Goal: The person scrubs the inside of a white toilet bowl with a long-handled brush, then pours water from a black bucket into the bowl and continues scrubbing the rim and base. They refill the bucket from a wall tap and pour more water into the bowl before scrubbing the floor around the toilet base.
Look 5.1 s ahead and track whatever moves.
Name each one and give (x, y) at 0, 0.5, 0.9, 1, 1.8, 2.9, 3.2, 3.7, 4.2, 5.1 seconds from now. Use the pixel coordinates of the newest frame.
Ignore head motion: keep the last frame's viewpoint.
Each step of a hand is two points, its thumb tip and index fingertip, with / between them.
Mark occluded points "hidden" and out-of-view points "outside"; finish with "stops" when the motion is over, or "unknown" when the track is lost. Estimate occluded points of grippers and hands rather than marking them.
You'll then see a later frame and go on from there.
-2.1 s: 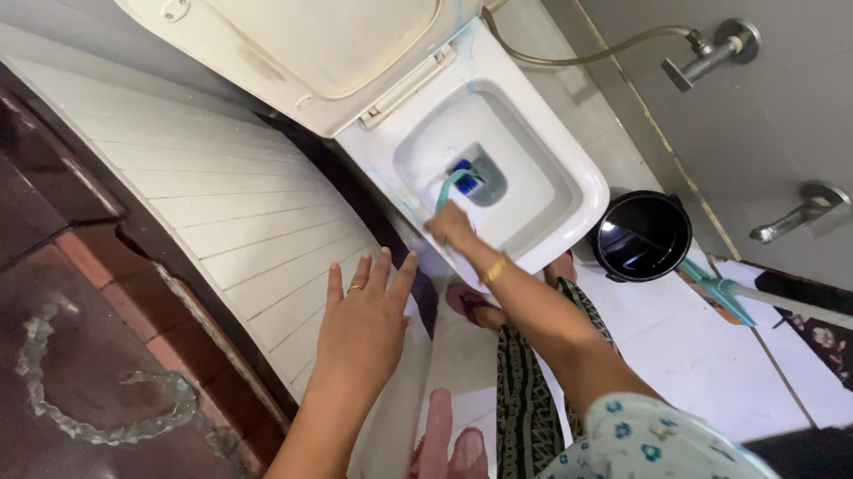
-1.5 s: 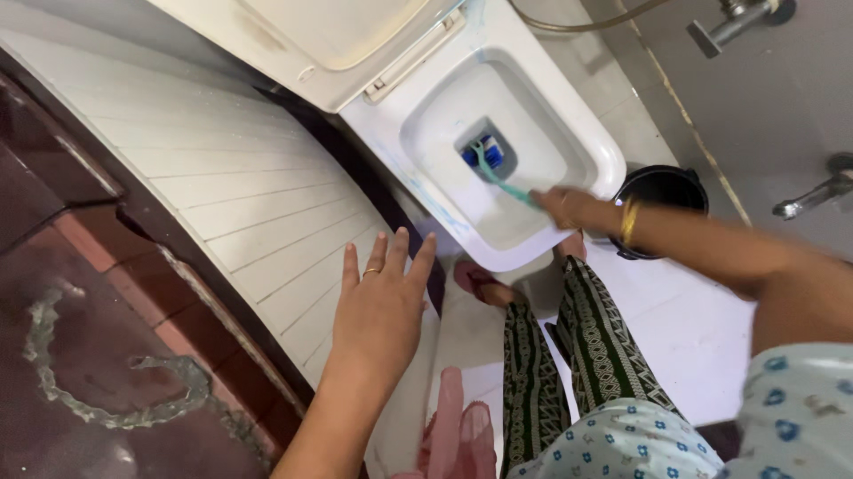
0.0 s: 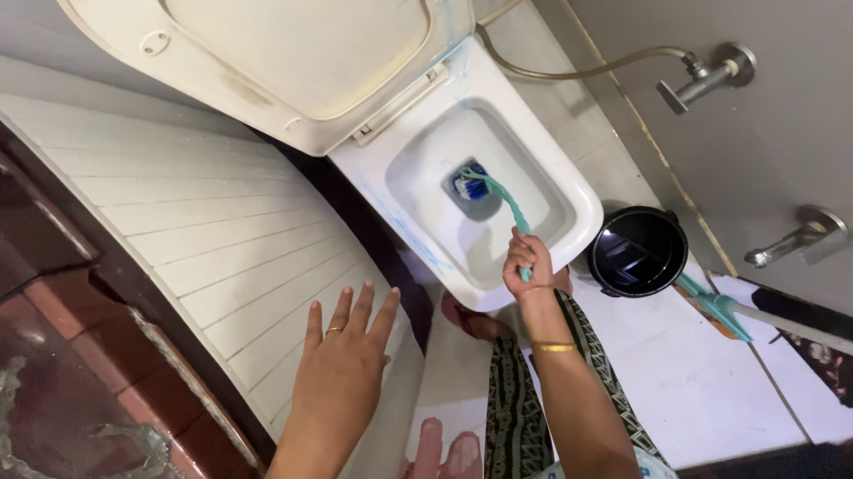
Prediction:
teal toilet brush with blue bristles: (510, 204) (506, 231) (537, 213) (507, 181) (534, 198) (474, 233) (551, 234) (501, 218) (505, 210) (502, 220)
left hand: (381, 354)/(394, 283) (389, 331)/(400, 261) (404, 310)/(415, 249) (404, 315)/(417, 256) (409, 306)/(417, 246) (423, 318)/(433, 258) (416, 315)/(422, 254) (431, 348)/(440, 287) (426, 360)/(429, 301) (426, 369)/(433, 293)
right hand: (519, 231)/(517, 229) (515, 262)/(509, 260) (540, 249)/(550, 221) (528, 228)/(535, 204) (549, 260)/(560, 236) (504, 276)/(506, 264) (594, 257)/(596, 248) (535, 244)/(529, 232) (537, 212)/(526, 209) (543, 246)/(519, 219)

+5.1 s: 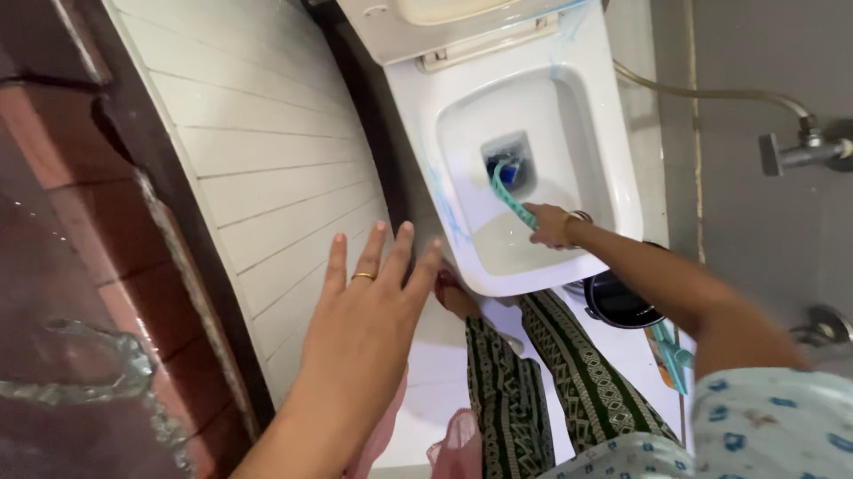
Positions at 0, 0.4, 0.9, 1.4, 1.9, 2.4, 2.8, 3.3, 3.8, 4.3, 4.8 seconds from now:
teal toilet brush with blue bristles: (508, 198) (499, 203) (529, 166) (523, 192) (509, 219) (480, 219) (476, 207) (474, 203) (540, 185) (563, 185) (558, 181)
left hand: (391, 317)/(430, 241) (364, 320)/(402, 246) (353, 287)/(398, 221) (367, 291)/(405, 228) (369, 300)/(422, 233) (387, 287)/(423, 226) (382, 282)/(424, 225) (385, 282)/(424, 227) (397, 276)/(440, 221) (393, 273)/(431, 221) (395, 281)/(440, 230)
right hand: (537, 240)/(524, 205) (502, 235)/(506, 214) (577, 169)/(583, 177) (546, 210)/(553, 214) (510, 259)/(519, 273) (499, 268)/(507, 296) (502, 253)/(505, 283) (492, 245)/(500, 278) (549, 223)/(547, 245) (562, 253)/(576, 262) (559, 243)/(552, 261)

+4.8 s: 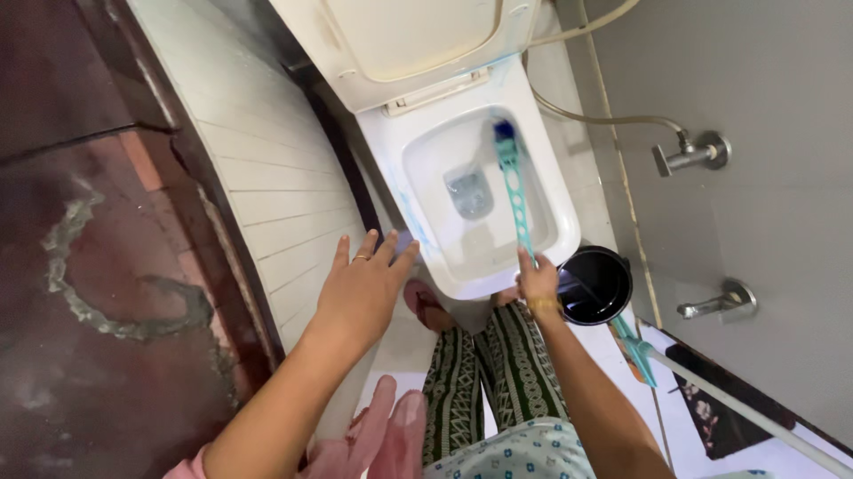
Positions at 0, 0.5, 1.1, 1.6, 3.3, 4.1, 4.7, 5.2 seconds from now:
teal toilet brush with blue bristles: (514, 197) (477, 165) (463, 151) (402, 208) (460, 198) (459, 187) (444, 207) (496, 303)
left hand: (377, 287)/(411, 240) (388, 302)/(411, 247) (381, 303)/(402, 242) (384, 277)/(402, 216) (316, 330)/(277, 280) (276, 356)/(249, 311) (276, 345)/(249, 303) (265, 337)/(232, 291)
right hand: (523, 250)/(520, 268) (464, 207)/(445, 223) (450, 180)/(425, 197) (357, 292)/(358, 271) (519, 228)/(530, 221) (519, 219)/(536, 214) (495, 237)/(518, 235) (552, 339)/(577, 337)

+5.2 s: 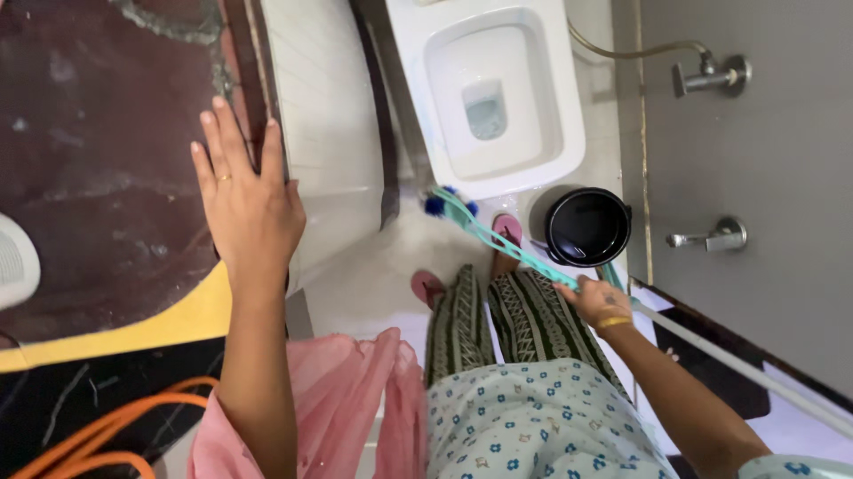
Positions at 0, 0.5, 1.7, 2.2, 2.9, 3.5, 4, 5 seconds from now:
teal toilet brush with blue bristles: (508, 247) (549, 264) (562, 106) (548, 124) (526, 92) (451, 109) (465, 86) (522, 31)
left hand: (292, 187)/(273, 125) (268, 158)/(282, 104) (291, 213)/(262, 162) (271, 225)/(235, 174) (246, 177)/(238, 124) (293, 224)/(281, 158) (305, 238)/(297, 178) (289, 249)/(290, 203)
right hand: (558, 288)/(582, 294) (582, 317)/(603, 325) (574, 167)/(566, 200) (558, 169)/(549, 206) (526, 111)/(510, 131) (452, 117)/(425, 145) (474, 76)/(444, 95) (507, 129)/(494, 165)

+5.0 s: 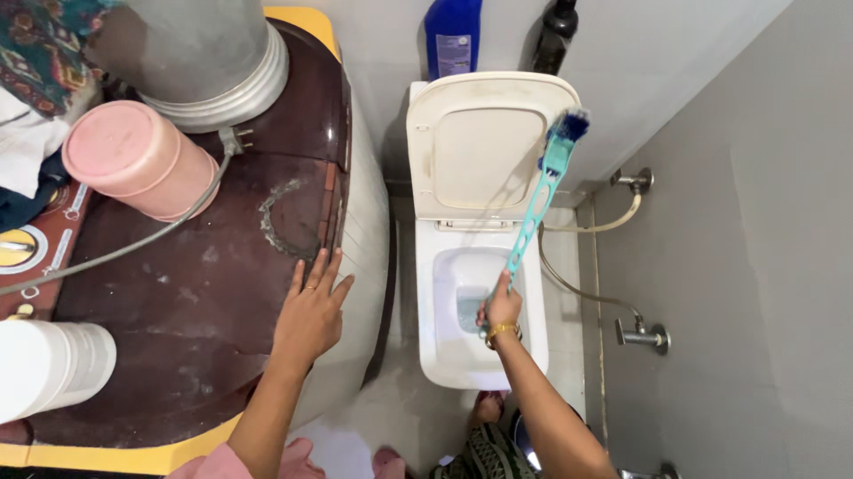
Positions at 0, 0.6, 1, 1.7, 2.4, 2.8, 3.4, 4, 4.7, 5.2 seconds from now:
teal toilet brush with blue bristles: (534, 213) (534, 254) (534, 223) (584, 196) (547, 221) (514, 229) (577, 191) (608, 201) (573, 149) (482, 204)
left hand: (335, 311)/(351, 278) (329, 311)/(346, 280) (327, 311)/(344, 283) (313, 320)/(330, 294) (316, 320)/(329, 296) (313, 324)/(327, 298) (310, 335)/(324, 310) (312, 327)/(324, 308) (321, 336)/(331, 319) (321, 326)/(332, 310)
right hand: (513, 272)/(498, 296) (517, 317)/(513, 334) (569, 293)/(591, 293) (626, 239)/(654, 244) (604, 251)/(634, 257) (575, 254)/(601, 254) (624, 218)/(661, 223) (675, 241)/(715, 240) (635, 185)/(680, 198) (533, 216)/(565, 214)

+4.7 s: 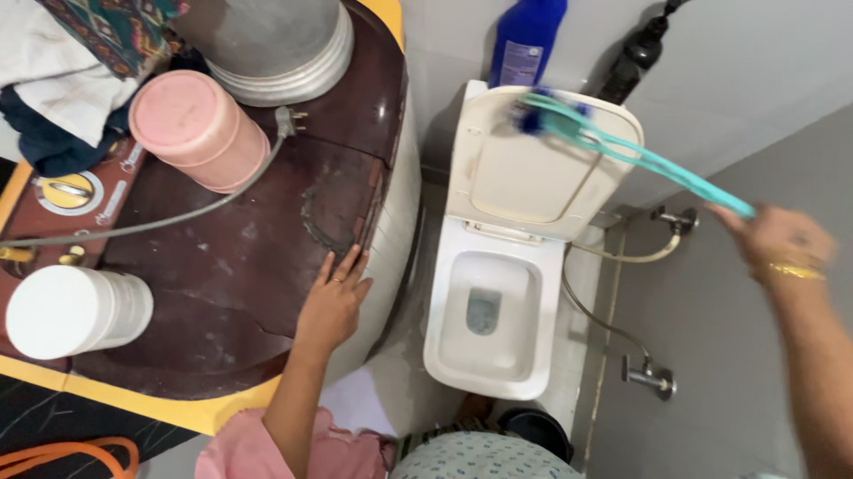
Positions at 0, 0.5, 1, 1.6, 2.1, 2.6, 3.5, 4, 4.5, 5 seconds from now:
teal toilet brush with blue bristles: (642, 158) (532, 197) (505, 233) (537, 256) (541, 292) (529, 328) (511, 339) (474, 321) (448, 370) (403, 394)
left hand: (356, 296)/(367, 281) (358, 286)/(370, 272) (356, 278)/(368, 266) (350, 277)/(364, 259) (379, 233)/(388, 220) (510, 352)/(502, 330) (527, 343)/(528, 343) (493, 332)/(492, 333) (444, 392)/(446, 372) (400, 407)/(400, 408)
right hand: (700, 209)/(745, 231) (582, 220)/(615, 223) (551, 263)/(578, 271) (566, 286)/(589, 300) (526, 349)/(521, 360) (508, 361)/(491, 363) outside outside (469, 434)/(465, 441) (501, 398)/(493, 391)

